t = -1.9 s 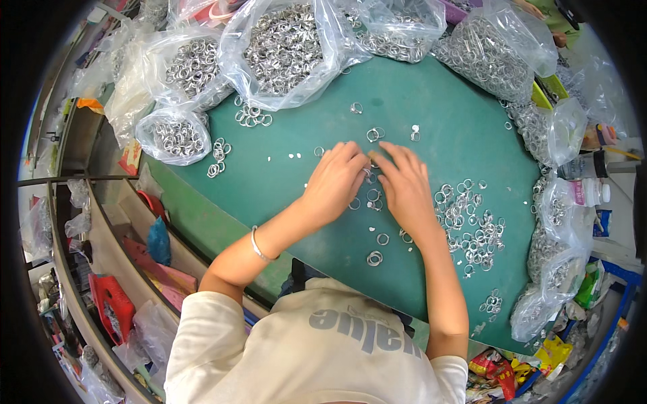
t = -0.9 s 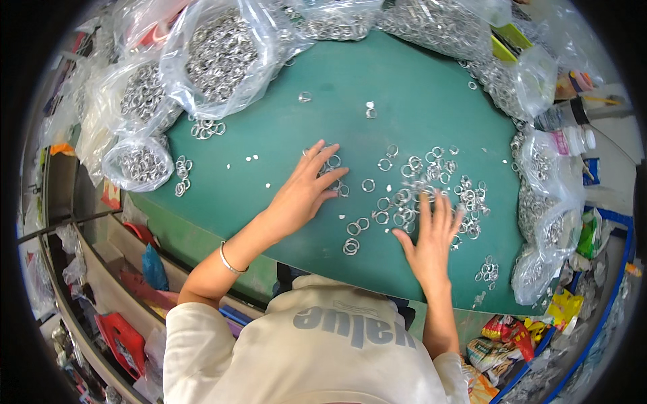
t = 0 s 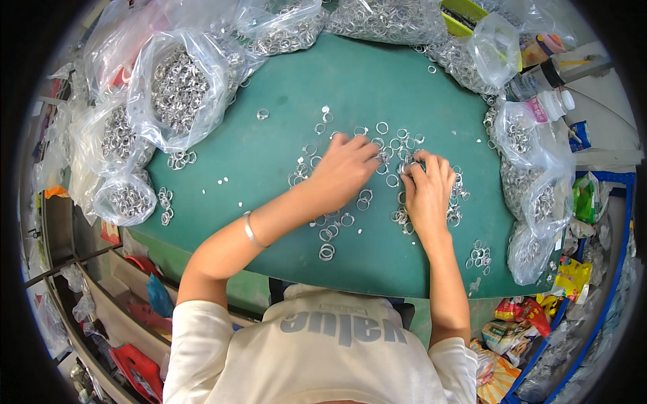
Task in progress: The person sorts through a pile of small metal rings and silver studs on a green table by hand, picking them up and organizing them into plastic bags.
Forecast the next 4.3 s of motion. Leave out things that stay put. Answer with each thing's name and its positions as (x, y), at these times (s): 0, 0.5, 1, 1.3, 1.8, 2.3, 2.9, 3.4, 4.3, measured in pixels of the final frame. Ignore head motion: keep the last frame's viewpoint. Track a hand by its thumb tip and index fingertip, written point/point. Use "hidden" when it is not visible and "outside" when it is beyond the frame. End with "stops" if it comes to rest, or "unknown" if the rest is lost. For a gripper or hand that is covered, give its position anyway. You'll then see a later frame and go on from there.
small bunch of silver rings: (327, 251) (332, 250) (337, 249) (336, 250) (336, 252) (305, 240) (289, 252) (208, 171) hidden
left hand: (354, 173)/(370, 163) (358, 250)/(369, 232) (331, 267)/(339, 253) (335, 268)/(354, 253) (322, 277)/(342, 263) (312, 259)/(316, 239) (292, 264)/(280, 238) (213, 184)/(208, 171) (266, 152)/(264, 120)
right hand: (406, 178)/(408, 168) (400, 214)/(406, 208) (356, 250)/(359, 246) (348, 221)/(342, 204) (373, 212)/(371, 197) (353, 223)/(354, 209) (308, 261)/(299, 230) (220, 179)/(206, 161) (349, 193)/(362, 152)

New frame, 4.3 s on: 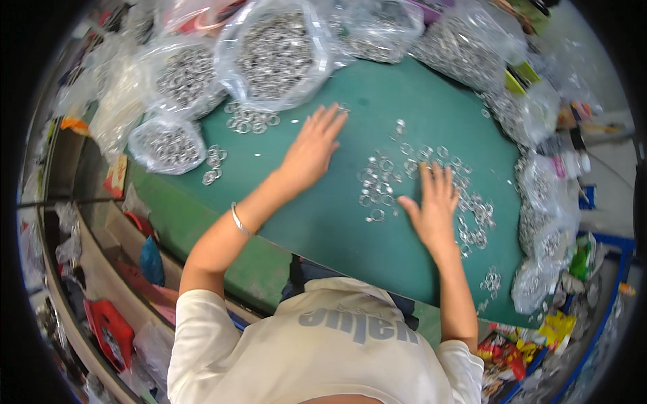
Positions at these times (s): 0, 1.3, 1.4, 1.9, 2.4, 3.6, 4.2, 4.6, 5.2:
handful of silver rings: hidden (418, 188) (419, 197) (402, 192) (295, 97) hidden hidden hidden hidden
left hand: (334, 143)/(343, 114) (422, 190)/(422, 185) (424, 203)/(427, 193) (407, 201)/(417, 187) (300, 90)/(316, 70) (424, 188)/(428, 182) (444, 216)/(449, 210) (496, 224)/(497, 219) (466, 206)/(470, 201)
right hand: (400, 201)/(421, 169) (487, 248)/(492, 240) (483, 227)/(494, 212) (477, 224)/(480, 221) (479, 238)/(489, 225) (474, 237)/(480, 224) (473, 246)/(478, 231) (501, 234)/(507, 227) (495, 224)/(501, 224)

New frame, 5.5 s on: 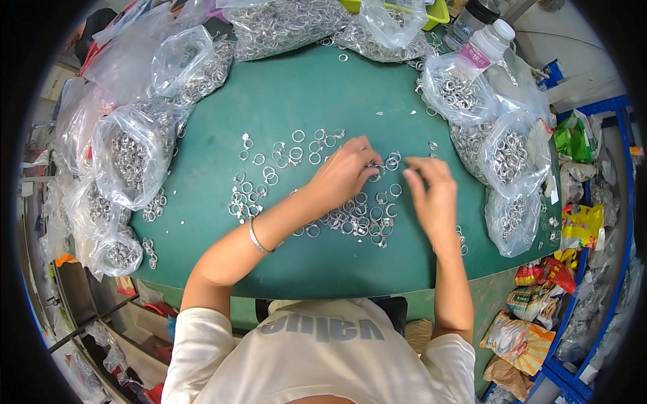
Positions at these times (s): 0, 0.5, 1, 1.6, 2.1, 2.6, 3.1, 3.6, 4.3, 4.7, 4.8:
decorated silver ring: hidden (370, 186) (372, 203) (308, 221) (298, 196) (300, 176) (291, 189) (291, 182) outside hidden hidden
silver ring: hidden hidden hidden (290, 234) (285, 237) (227, 207) (237, 215) (240, 211) (240, 206) (235, 202) (243, 207)
left hand: (374, 171)/(380, 162) (361, 196)/(360, 190) (303, 182)/(306, 175) (279, 203)/(308, 211) (275, 216)/(299, 212) (232, 208)/(244, 189) (253, 218)/(255, 191) (256, 210)/(256, 187) (257, 207)/(255, 185) (256, 202)/(246, 176) (263, 210)/(250, 182)
right hand: (407, 171)/(411, 159) (375, 190)/(372, 175) (368, 205)/(362, 191) (313, 221)/(303, 211) (307, 199)/(299, 188) (305, 184)/(302, 178) (292, 193)/(286, 188) (292, 182)/(287, 168) outside (251, 164)/(249, 155) (257, 195)/(253, 182)

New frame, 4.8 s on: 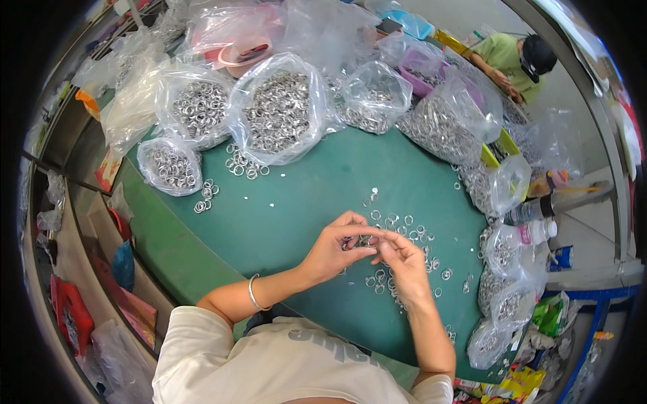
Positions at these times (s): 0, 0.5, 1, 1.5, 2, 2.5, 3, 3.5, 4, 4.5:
silver ring: (356, 241) (360, 257) (303, 171) (372, 225) (470, 224) hidden hidden hidden hidden hidden
left hand: (369, 254)/(380, 230) (377, 270)/(385, 255) (320, 172)/(318, 161) (365, 204)/(393, 206) (380, 240)/(393, 223) (372, 217)/(385, 204) (360, 228)/(368, 213) (349, 219)/(352, 215) (372, 234)/(386, 214) (334, 251)/(343, 232)
right hand: (380, 243)/(375, 230) (390, 267)/(390, 253) (381, 265)/(381, 253) (392, 263)/(398, 248) (474, 228)/(476, 222) (407, 244)/(414, 223) (393, 242)/(399, 228) (379, 246)/(380, 229) (489, 207)/(490, 208) (481, 215)/(481, 211)

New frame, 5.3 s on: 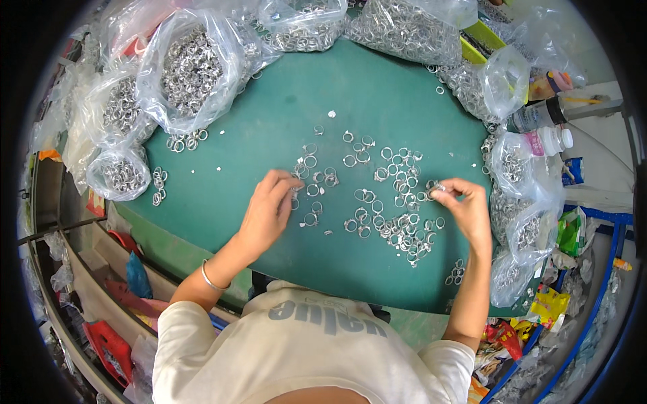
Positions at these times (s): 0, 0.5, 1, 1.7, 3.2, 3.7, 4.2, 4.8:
plain silver ring: hidden hidden hidden (392, 178) hidden (268, 140) stops
left hand: (289, 196)/(299, 185) (286, 195)/(301, 181) (369, 178)/(383, 166) (391, 176)/(402, 173) (273, 138)/(277, 124) (265, 216)/(276, 209) (240, 207)/(242, 196) (319, 212)/(329, 194)
right hand: (432, 196)/(436, 190) (521, 96)/(527, 90) (421, 186)/(427, 188) (436, 197)/(435, 189) (319, 256)/(311, 243) (325, 214)/(334, 190) (370, 199)/(371, 179) (472, 212)/(476, 211)

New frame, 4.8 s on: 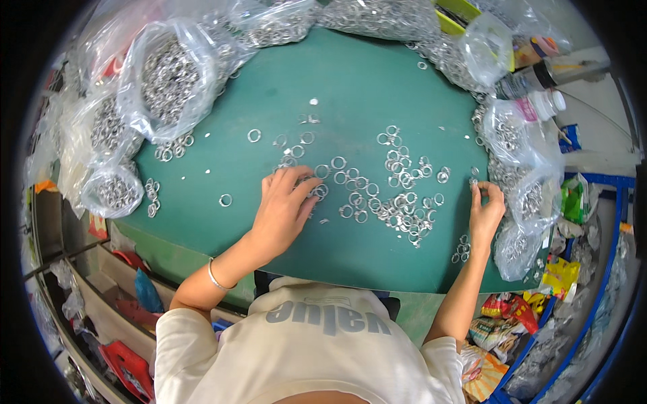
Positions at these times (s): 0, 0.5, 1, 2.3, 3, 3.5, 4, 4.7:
tangled silver rings: hidden hidden hidden (408, 190) (388, 201) (382, 201) (381, 197) (378, 204)
left hand: (313, 201)/(322, 182) (408, 193)/(419, 160) (356, 195)/(370, 172) (356, 173)/(365, 154) (379, 206)/(385, 200) (373, 195)/(380, 198) (373, 189)/(375, 197) (370, 208)/(376, 192)
right hand: (471, 186)/(475, 185) (416, 189)/(431, 169) (409, 218)/(419, 187) (411, 190)/(411, 182) (395, 198)/(392, 189) (387, 196)/(380, 190) (382, 204)/(378, 196) (386, 201)/(386, 195)

